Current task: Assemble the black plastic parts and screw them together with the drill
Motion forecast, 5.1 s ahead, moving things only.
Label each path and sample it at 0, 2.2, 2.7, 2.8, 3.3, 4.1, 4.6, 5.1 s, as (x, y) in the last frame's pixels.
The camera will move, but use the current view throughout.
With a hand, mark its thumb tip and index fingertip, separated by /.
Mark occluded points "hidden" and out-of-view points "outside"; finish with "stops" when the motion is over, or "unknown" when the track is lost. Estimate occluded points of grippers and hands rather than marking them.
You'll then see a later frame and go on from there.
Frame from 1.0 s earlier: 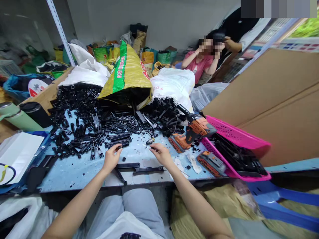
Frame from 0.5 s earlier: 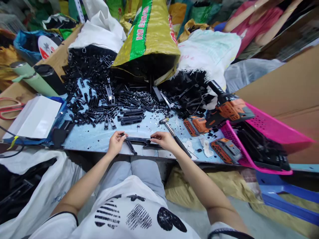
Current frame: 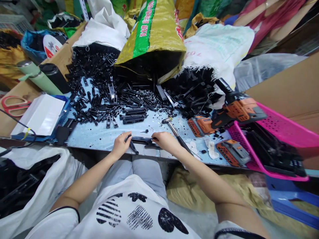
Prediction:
black plastic hinged assembly: (140, 139) (140, 141) (140, 141) (140, 141) (147, 143) (144, 143) (143, 179) (141, 135)
black plastic forked arm: (152, 146) (160, 153) (160, 153) (160, 153) (156, 150) (153, 147) (155, 185) hidden

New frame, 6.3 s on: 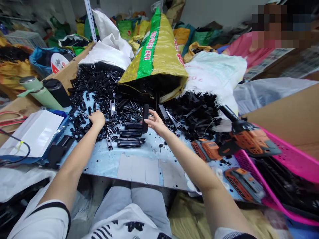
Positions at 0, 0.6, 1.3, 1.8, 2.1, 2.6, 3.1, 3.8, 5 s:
black plastic hinged assembly: (146, 118) (149, 160) (149, 165) (143, 160) (140, 169) (140, 167) (140, 167) (132, 169) (143, 166)
short black plastic link: (93, 117) (129, 167) (138, 168) hidden hidden hidden hidden hidden hidden
black plastic forked arm: hidden hidden hidden hidden (166, 115) (170, 117) (152, 176) (151, 178) (164, 174)
left hand: (101, 115)/(98, 113) (125, 170)/(127, 165) (141, 168)/(144, 159) (138, 164)/(142, 154) (135, 169)/(138, 158) (142, 165)/(142, 154) (142, 162)/(142, 159) (149, 184)/(146, 166) (146, 154)/(146, 149)
right hand: (145, 120)/(145, 112) (149, 168)/(149, 159) (146, 171)/(144, 155) (143, 167)/(142, 152) (158, 138)/(158, 130) (170, 124)/(171, 118) (149, 180)/(147, 169) (154, 181)/(156, 176) (179, 137)/(178, 135)

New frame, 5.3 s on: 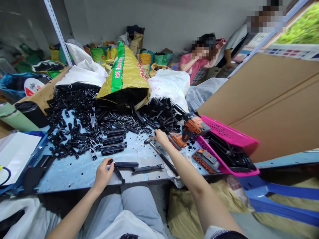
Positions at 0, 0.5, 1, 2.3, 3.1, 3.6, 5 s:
black plastic forked arm: (148, 169) (148, 169) (148, 169) (139, 169) (146, 167) (144, 169) (139, 167)
left hand: (113, 163)/(113, 159) (112, 163)/(112, 159) (110, 161)/(113, 159) (114, 164)/(117, 163) (114, 168)/(118, 163) (115, 168)/(115, 162) (128, 171)/(125, 161)
right hand: (156, 135)/(155, 133) (147, 139)/(144, 137) (138, 155)/(137, 153) (137, 164)/(135, 163) (140, 172)/(135, 162) (139, 172)/(135, 163) (139, 170)/(147, 163)

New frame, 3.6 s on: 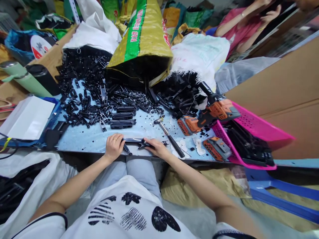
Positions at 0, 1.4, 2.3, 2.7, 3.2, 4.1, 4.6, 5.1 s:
black plastic hinged assembly: (133, 141) (136, 140) (124, 145) (134, 141) (138, 183) (123, 131) stops
black plastic forked arm: (151, 145) (147, 144) (150, 148) (144, 146) (152, 186) hidden hidden hidden
black plastic hinged assembly: hidden hidden hidden hidden hidden (148, 90) (141, 143) (142, 143)
short black plastic link: hidden hidden hidden hidden hidden (99, 122) (114, 130) (133, 140)
left hand: (124, 141)/(124, 136) (136, 145)/(134, 136) (124, 145)/(122, 147) (132, 145)/(134, 138) (123, 171)/(131, 173) (103, 124)/(96, 122) (114, 140)/(118, 142) (136, 140)/(137, 133)
right hand: (147, 148)/(143, 139) (146, 145)/(155, 141) (118, 141)/(115, 135) (142, 149)/(147, 140) (156, 179)/(148, 176) (147, 96)/(151, 93) (140, 147)/(138, 135) (144, 133)/(140, 128)

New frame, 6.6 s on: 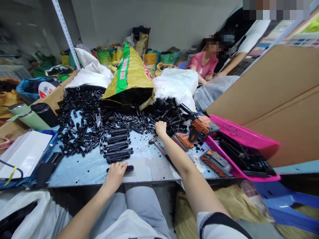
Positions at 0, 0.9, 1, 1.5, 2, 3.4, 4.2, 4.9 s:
black plastic hinged assembly: (122, 169) (116, 170) (118, 169) (117, 168) (116, 170) (135, 167) (133, 167) (131, 166)
black plastic forked arm: (160, 120) (135, 161) (144, 163) (139, 173) (135, 176) (151, 171) (151, 171) (144, 171)
left hand: (122, 170)/(128, 164) (128, 161)/(127, 154) (130, 169)/(131, 163) (128, 169)/(130, 165) (132, 182)/(129, 165) (148, 133)/(149, 133) (118, 165)/(122, 169) (119, 169)/(123, 167)
right hand: (158, 125)/(157, 125) (139, 166)/(136, 168) (145, 168)/(143, 164) (137, 178)/(140, 174) (134, 179)/(135, 174) (154, 134)/(154, 132) (143, 162)/(146, 163) (143, 168)/(141, 166)

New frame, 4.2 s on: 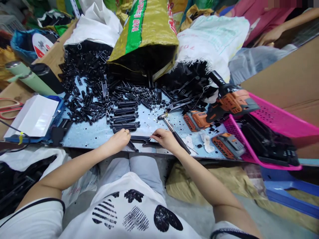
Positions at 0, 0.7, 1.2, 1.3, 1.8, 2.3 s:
black plastic forked arm: (154, 145) (150, 144) (155, 143) (154, 144) (154, 145) (164, 141)
left hand: (124, 136)/(128, 140) (125, 139)/(129, 138) (150, 150)/(148, 139) (149, 148)/(147, 139) (148, 149)/(147, 140) (143, 146)/(143, 140)
right hand: (150, 136)/(153, 137) (150, 141)/(147, 139) (153, 147)/(149, 139) (153, 147)/(149, 138) (154, 147)/(149, 139) (147, 145)/(145, 134)

